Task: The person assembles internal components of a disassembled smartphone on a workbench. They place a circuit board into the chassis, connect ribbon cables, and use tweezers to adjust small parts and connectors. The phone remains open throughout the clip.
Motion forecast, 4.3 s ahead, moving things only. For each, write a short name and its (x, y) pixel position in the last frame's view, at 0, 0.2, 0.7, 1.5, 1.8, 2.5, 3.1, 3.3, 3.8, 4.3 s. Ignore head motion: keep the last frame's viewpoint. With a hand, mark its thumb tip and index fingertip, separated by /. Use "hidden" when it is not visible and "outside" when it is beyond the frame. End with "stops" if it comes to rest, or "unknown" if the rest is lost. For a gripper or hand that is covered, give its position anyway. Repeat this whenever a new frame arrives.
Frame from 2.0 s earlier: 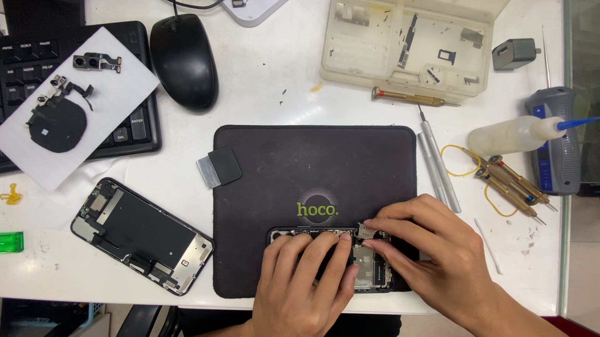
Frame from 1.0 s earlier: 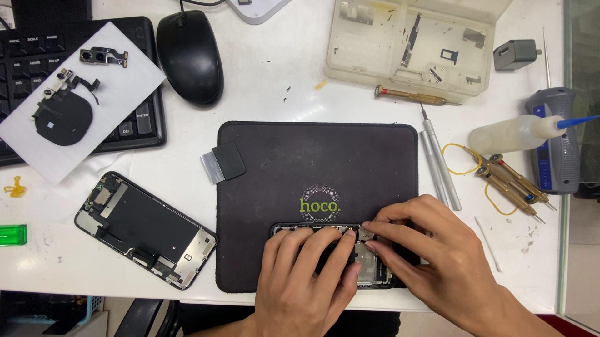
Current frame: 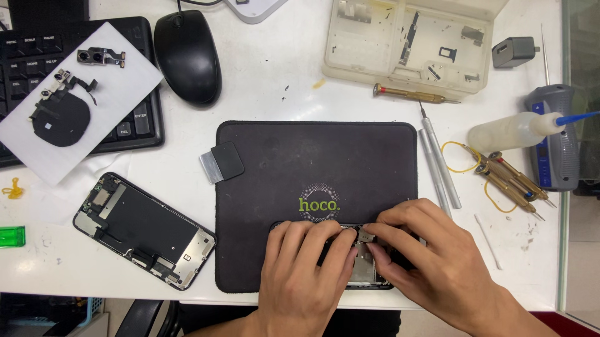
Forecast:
open smartphone chassis: (332, 256) (333, 255) (334, 257) (335, 257) (334, 256) (334, 255) (335, 257) (335, 254) (335, 256) (326, 269)
small metal SIM reader board: (366, 235) (368, 235) (369, 238) (372, 239) (372, 238) (372, 239) (371, 250) stops
left hand: (353, 252)/(350, 230) (357, 253)/(357, 232) (355, 254)/(353, 236) (352, 260)/(354, 242) (351, 260)/(351, 235) (351, 258)/(353, 237) (323, 257)/(335, 224) (320, 258)/(336, 228) (313, 248)/(333, 227) (210, 236)/(196, 201)
right hand: (370, 250)/(369, 227) (374, 249)/(372, 227) (375, 250)/(371, 230) (369, 253)/(371, 230) (368, 250)/(372, 228) (375, 239)/(373, 225) (380, 240)/(379, 220) (381, 243)/(382, 224) (380, 242)/(382, 224) (397, 239)/(398, 210)

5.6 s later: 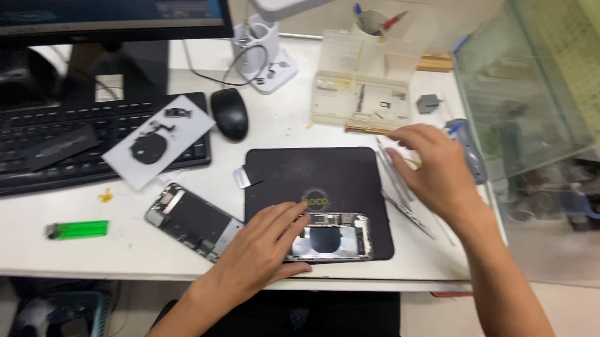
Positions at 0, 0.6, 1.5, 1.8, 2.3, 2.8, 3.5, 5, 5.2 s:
open smartphone chassis: (328, 237) (329, 224) stops
black wireless charging coil: (149, 148) (149, 148) (158, 121) (152, 122) (148, 127) (248, 210) (330, 264) (327, 226) (327, 224)
white paper sheet: (157, 142) (157, 142) (172, 112) (166, 116) (164, 123) (162, 130) stops
left hand: (310, 269)/(305, 216) (152, 143)/(131, 128) (137, 121)/(134, 124) (125, 120)/(124, 119) (137, 117)/(117, 109) (252, 201)/(257, 169) (345, 245)/(352, 197) (309, 229)/(313, 205) (308, 230)/(312, 207)
right hand: (389, 155)/(390, 136) (339, 157)/(336, 140) (339, 156)/(339, 141) (336, 158)/(336, 143) (329, 164)/(327, 150) (341, 205)/(334, 183) (348, 274)/(336, 267) (332, 251)/(334, 238) (329, 250)/(333, 232)

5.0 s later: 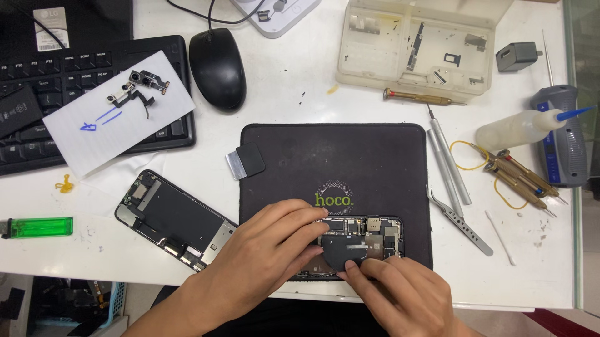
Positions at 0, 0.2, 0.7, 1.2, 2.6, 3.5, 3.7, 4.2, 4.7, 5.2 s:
curved metal tweezers: (458, 222) (458, 222) (458, 222) (458, 222) (458, 222) (455, 225) (451, 230) (410, 272) (411, 265) (387, 299)
left hand: (319, 257)/(325, 227) (318, 258)/(324, 230) (333, 283)/(334, 251) (332, 271)/(337, 234) (331, 292)/(318, 243) (331, 295)/(334, 230) (332, 294)/(338, 236) (333, 293)/(335, 237) (334, 293)/(335, 233) (335, 294)/(333, 231)
right hand: (347, 278)/(350, 265) (343, 279)/(350, 260) (371, 267)/(370, 250) (369, 258)/(369, 240) (373, 267)/(369, 246) (449, 230)/(451, 205) (449, 235)/(451, 216) (440, 295)/(404, 260) (432, 285)/(398, 250) (387, 310)/(381, 284)

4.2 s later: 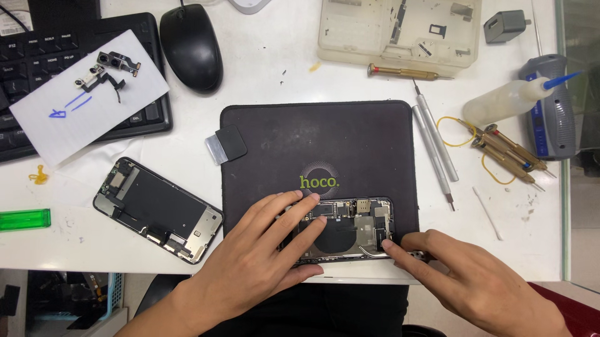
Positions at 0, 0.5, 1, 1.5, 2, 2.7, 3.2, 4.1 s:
open smartphone chassis: (335, 230) (335, 232) (338, 232) (332, 238) (336, 235) (336, 228) (334, 226) (335, 216)
curved metal tweezers: (398, 254) (398, 247) (374, 282) (345, 279) (348, 275) (347, 272) (400, 239) (372, 266)
left hand: (320, 278)/(321, 221) (322, 278)/(321, 218) (322, 278)/(318, 216) (321, 287)/(311, 228) (322, 285)/(310, 238) (312, 258)/(311, 244) (312, 262)/(311, 244) (316, 244)/(319, 227)
right hand: (428, 275)/(391, 242) (420, 265)/(386, 233) (376, 291)/(369, 266) (350, 288)/(350, 267) (362, 298)/(345, 268) (366, 286)/(345, 267) (398, 242)/(399, 219) (369, 245)/(353, 224)

